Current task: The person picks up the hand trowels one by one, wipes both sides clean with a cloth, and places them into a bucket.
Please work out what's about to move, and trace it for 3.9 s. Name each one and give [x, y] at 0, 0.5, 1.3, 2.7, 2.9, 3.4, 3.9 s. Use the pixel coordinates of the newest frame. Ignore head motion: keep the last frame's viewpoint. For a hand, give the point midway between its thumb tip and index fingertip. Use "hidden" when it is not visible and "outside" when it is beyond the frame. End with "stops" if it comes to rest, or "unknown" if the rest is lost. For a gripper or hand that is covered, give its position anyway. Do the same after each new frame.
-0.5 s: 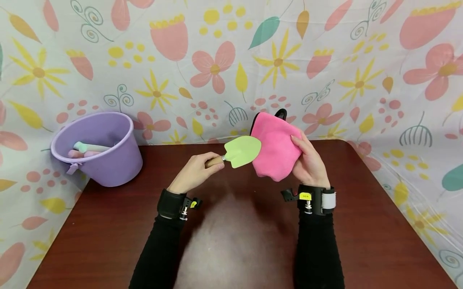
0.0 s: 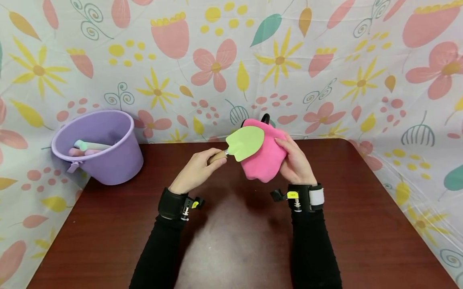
green hand trowel with wooden handle: [239, 146] [250, 149] [247, 153] [241, 142] [239, 143] [239, 148] hidden
pink cloth with black trim: [265, 150] [250, 155] [266, 148] [263, 149] [270, 146] [281, 143] hidden
left hand: [233, 159] [243, 165] [239, 168] [237, 158] [236, 159] [235, 161] unknown
right hand: [281, 133] [270, 133] [284, 129] [282, 131] [290, 131] [301, 126] unknown

